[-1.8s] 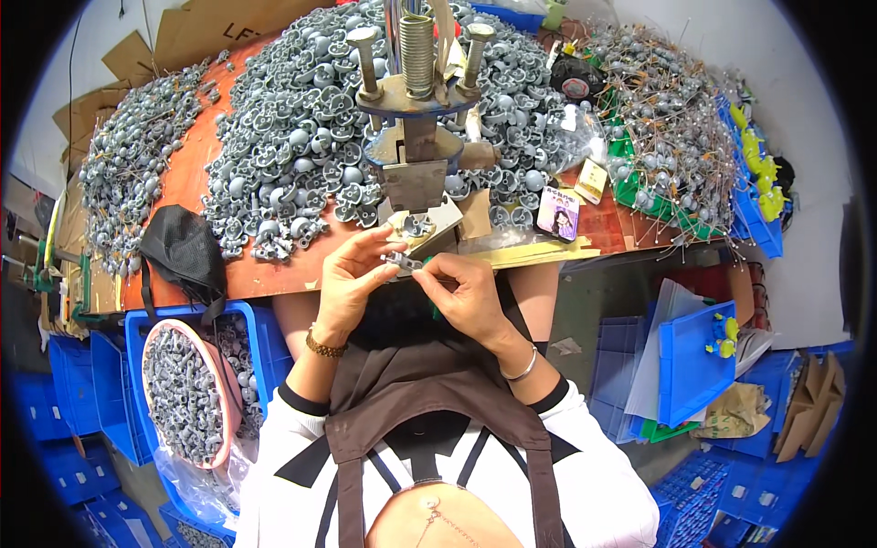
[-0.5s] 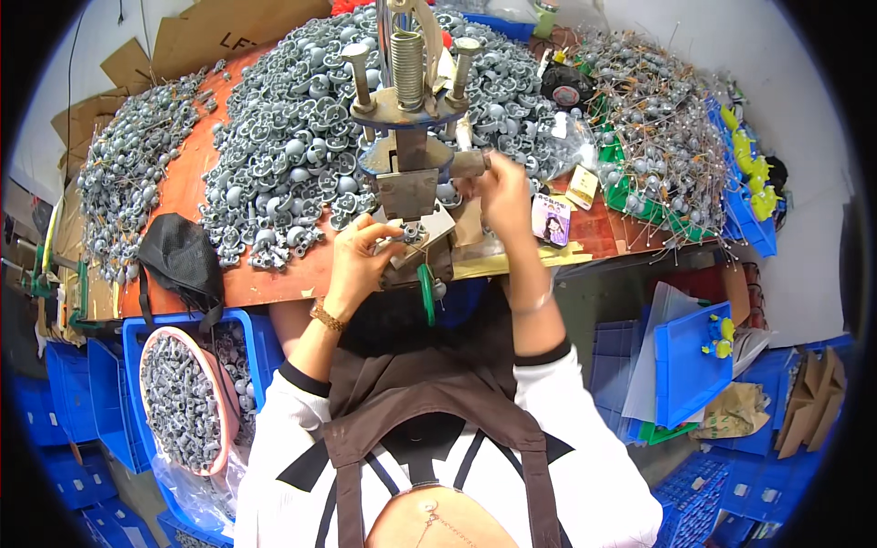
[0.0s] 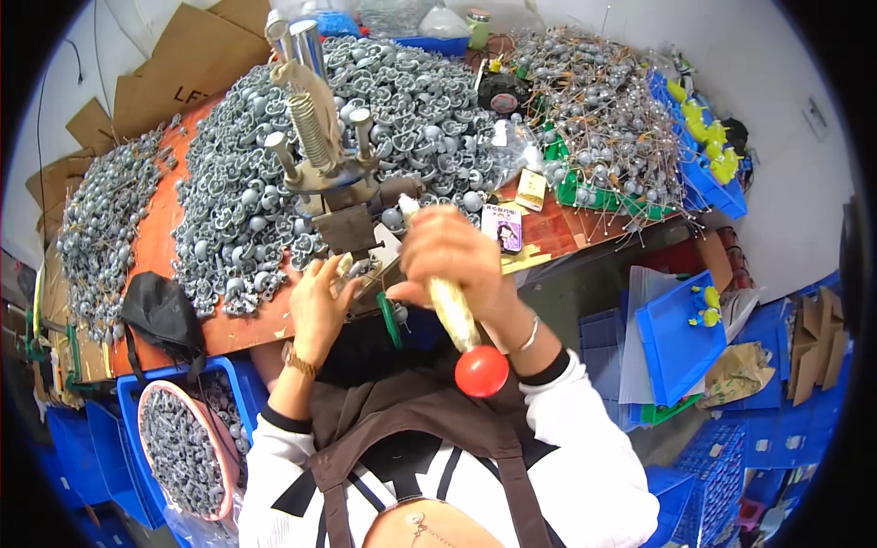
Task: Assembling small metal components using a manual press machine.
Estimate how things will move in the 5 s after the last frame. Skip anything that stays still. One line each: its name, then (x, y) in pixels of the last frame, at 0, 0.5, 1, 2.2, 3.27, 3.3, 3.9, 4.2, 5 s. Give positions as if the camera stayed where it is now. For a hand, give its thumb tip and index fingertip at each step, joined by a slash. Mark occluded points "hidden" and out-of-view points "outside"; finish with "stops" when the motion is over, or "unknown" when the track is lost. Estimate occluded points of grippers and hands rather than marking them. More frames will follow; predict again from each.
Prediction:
press lever with red ball knob: (449, 301) (381, 124) stops
wire with grey ball end: (389, 296) (396, 359) hidden hidden hidden hidden hidden hidden hidden
wire with grey ball end: hidden hidden (498, 158) (443, 296) (369, 301) (368, 302) (386, 320) (385, 294) (395, 293)
grey plastic half shell: (359, 269) (360, 365) hidden hidden hidden hidden hidden hidden hidden
small grey plastic socket: hidden hidden hidden hidden (338, 284) (338, 284) (376, 307) hidden hidden
left hand: (355, 277)/(344, 270) (351, 369)/(351, 376) (310, 267)/(300, 254) (373, 277)/(365, 262) (333, 289)/(333, 270) (334, 289)/(334, 271) (364, 312)/(365, 304) (328, 282)/(300, 264) (368, 278)/(366, 261)
right hand: (395, 285)/(415, 262) (533, 124)/(538, 129) (489, 138)/(486, 147) (429, 300)/(422, 300) (375, 302)/(390, 310) (374, 303)/(389, 311) (385, 286)/(379, 296) (384, 275)/(387, 275) (414, 116)/(398, 111)

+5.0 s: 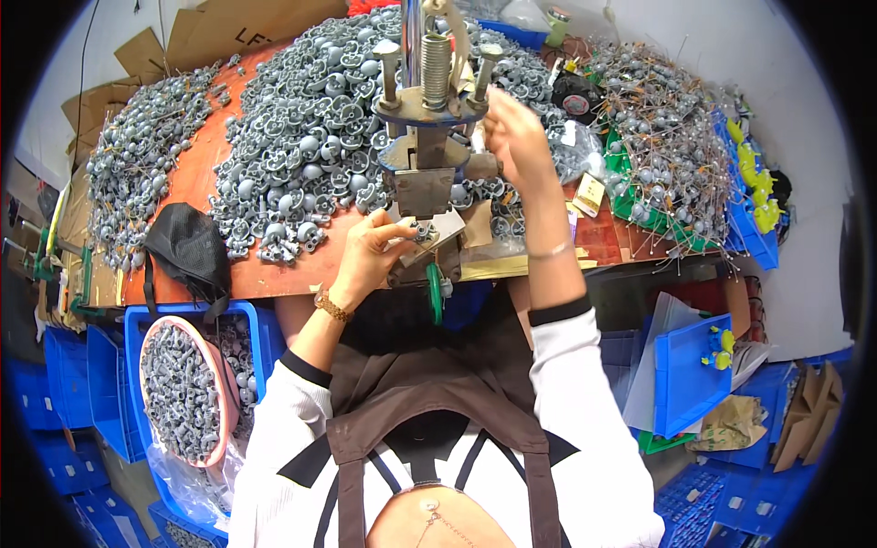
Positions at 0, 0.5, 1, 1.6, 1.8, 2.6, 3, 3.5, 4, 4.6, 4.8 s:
press lever with red ball knob: (477, 93) (536, 222) (471, 96) stops
wire with grey ball end: hidden hidden hidden (515, 255) (532, 261) (491, 328) (492, 339) (500, 339) (490, 331) (448, 313) (438, 305)
grey plastic half shell: (369, 230) (369, 230) (369, 230) hidden hidden hidden hidden hidden (341, 282) (361, 230) (361, 230)
left hand: (415, 248)/(417, 231) (390, 257)/(387, 249) (365, 276)/(357, 259) (408, 240)/(397, 236) (420, 247)/(410, 237) (427, 384)/(420, 389) (392, 326)/(390, 323) (420, 333)/(418, 324) (359, 283)/(339, 265) (328, 241)/(324, 229) (335, 243)/(333, 229)
right hand: (496, 96)/(477, 87) (511, 185)/(537, 181) (534, 170)/(539, 178) (512, 244)/(502, 230) (503, 250)/(491, 251) (498, 312)/(485, 317) (516, 317)/(503, 324) (521, 322)/(507, 328) (516, 314)/(500, 309) (456, 316)/(442, 317) (446, 296)/(436, 292)

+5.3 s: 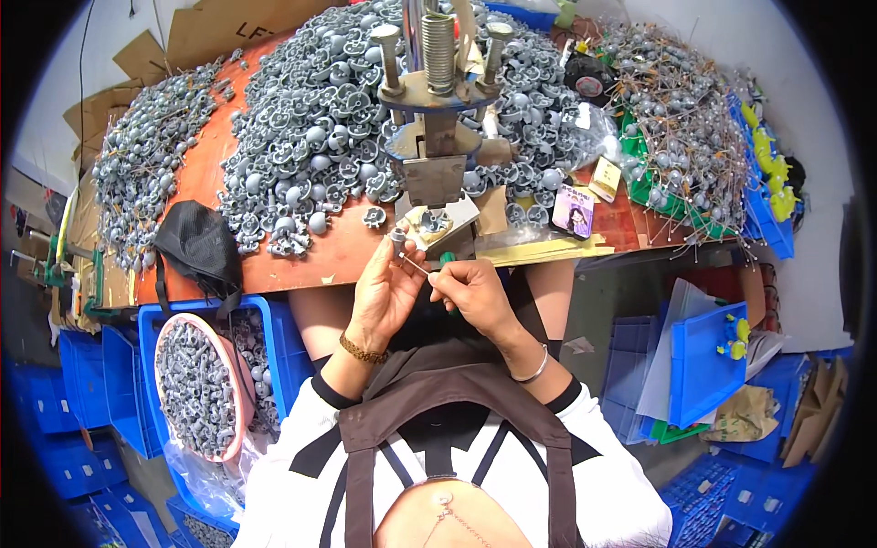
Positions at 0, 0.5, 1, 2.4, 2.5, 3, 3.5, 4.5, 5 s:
press lever with red ball knob: (482, 75) (482, 75) (482, 75) (482, 75) (482, 75) (482, 75) (535, 272) (480, 79) (480, 79)
wire with grey ball end: (430, 275) (432, 284) (447, 288) (461, 268) (453, 253) (439, 243) (446, 251) hidden hidden
wire with grey ball end: hidden hidden hidden hidden hidden hidden hidden (643, 123) (690, 44)
small grey plastic socket: (399, 240) (408, 248) (407, 249) (439, 240) (430, 234) hidden hidden hidden hidden
left hand: (385, 240)/(405, 226) (398, 256)/(422, 230) (397, 254)/(413, 223) (432, 259)/(429, 241) (430, 249)/(426, 233) (424, 235)/(421, 218) (423, 236)/(417, 222) (374, 284)/(375, 277) (382, 231)/(377, 211)
right hand: (434, 275)/(440, 297) (440, 283)/(438, 307) (452, 286)/(457, 312) (452, 248)/(447, 238) (453, 242)/(453, 245) (443, 236)/(454, 240) (482, 211)/(497, 204) (645, 126)/(643, 126) (696, 48)/(694, 34)

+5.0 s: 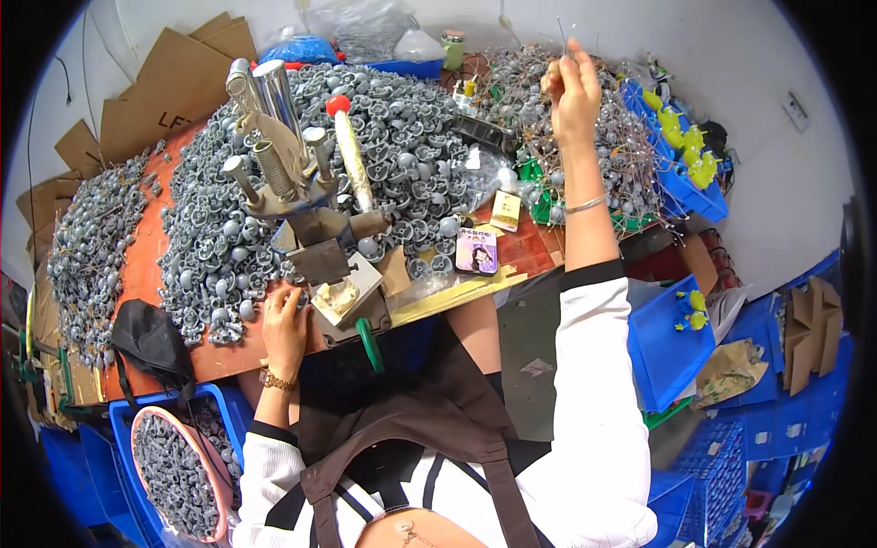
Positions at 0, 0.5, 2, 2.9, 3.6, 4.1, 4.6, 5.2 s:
press lever with red ball knob: (351, 156) (351, 156) (351, 156) (351, 156) (351, 156) (351, 156) (421, 330) (356, 156)
wire with grey ball end: (562, 58) (521, 120) (381, 322) (370, 333) (354, 311) (371, 322) (360, 307) (354, 398)
grey plastic half shell: (292, 293) (293, 299) (339, 294) (339, 294) (339, 294) (346, 291) (341, 296) (324, 384)
left hand: (308, 308)/(299, 290) (283, 308)/(291, 286) (265, 297)/(268, 281) (347, 335)/(352, 320) (350, 324)/(342, 311) (341, 306)/(338, 293) (330, 308)/(323, 304) (328, 392)/(333, 398)
right hand: (567, 59)/(565, 45) (546, 106)/(530, 96) (387, 330)/(387, 329) (363, 323)/(366, 334) (353, 307)/(355, 304) (389, 184)/(381, 180) (379, 332)/(395, 310) (521, 116)/(521, 120)

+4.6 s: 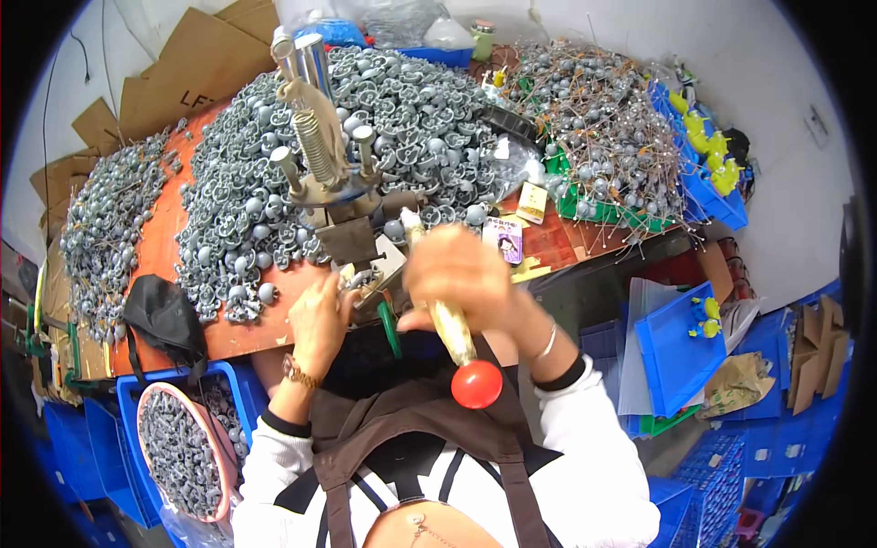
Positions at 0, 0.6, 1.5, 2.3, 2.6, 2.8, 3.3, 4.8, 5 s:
press lever with red ball knob: (447, 315) (385, 136) stops
wire with grey ball end: (381, 290) (367, 383) hidden hidden hidden hidden hidden hidden hidden
wire with grey ball end: hidden hidden (598, 45) (540, 60) (536, 48) (537, 133) (396, 345) (385, 317) (383, 327)
grey plastic half shell: (363, 278) (338, 367) hidden hidden hidden hidden hidden hidden hidden
grey plastic half shell: hidden hidden (302, 276) (293, 282) (335, 277) (365, 273) stops
left hand: (350, 290)/(342, 285) (342, 376)/(346, 382) (307, 287)/(301, 264) (307, 274)/(302, 259) (359, 277)/(354, 263) (374, 281)/(371, 272) (298, 281)/(298, 264) (351, 322)/(347, 299) (363, 330)/(363, 306)
right hand: (406, 315)/(424, 292) (547, 109)/(547, 113) (620, 28)/(610, 31) (540, 61)/(537, 51) (558, 52)/(541, 42) (557, 133)/(538, 142) (418, 353)/(412, 363) (386, 313)/(387, 329) (383, 313)/(386, 329)

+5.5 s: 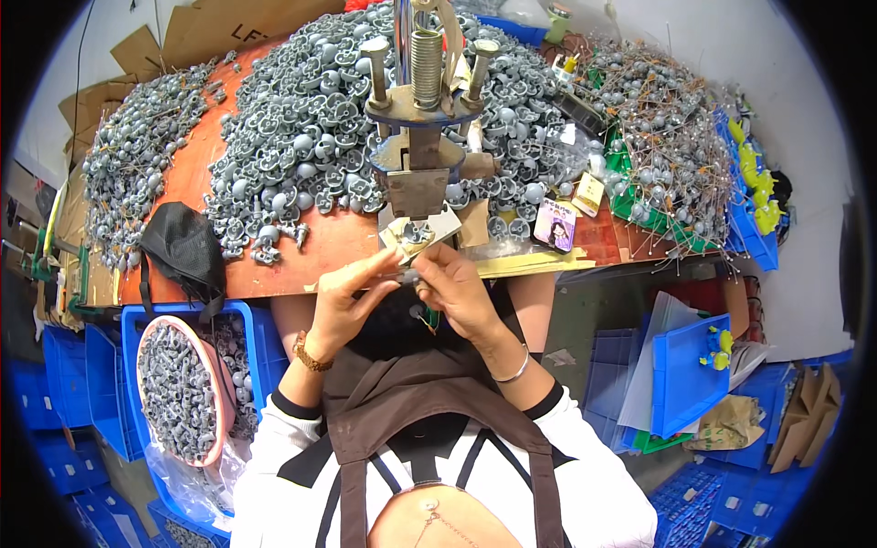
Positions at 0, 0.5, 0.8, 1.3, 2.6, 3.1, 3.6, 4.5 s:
press lever with red ball knob: (469, 90) (469, 90) (469, 90) (474, 62) (465, 92) stops
wire with grey ball end: (422, 290) (413, 262) (416, 246) (434, 263) hidden hidden hidden hidden
wire with grey ball end: hidden hidden hidden hidden (616, 119) (546, 243) (510, 264) (414, 269)
left hand: (386, 275)/(394, 252) (411, 278)/(405, 253) (404, 247)/(399, 234) (410, 243)/(407, 230) (328, 215)/(315, 200) (408, 240)/(414, 224) (380, 225)/(386, 213) (371, 260)/(369, 246)
right hand: (424, 257)/(421, 262) (409, 257)/(409, 251) (416, 247)/(426, 233) (489, 83)/(493, 60) (631, 122)/(630, 106) (559, 209)/(558, 190) (532, 235)/(523, 237) (422, 270)/(430, 272)

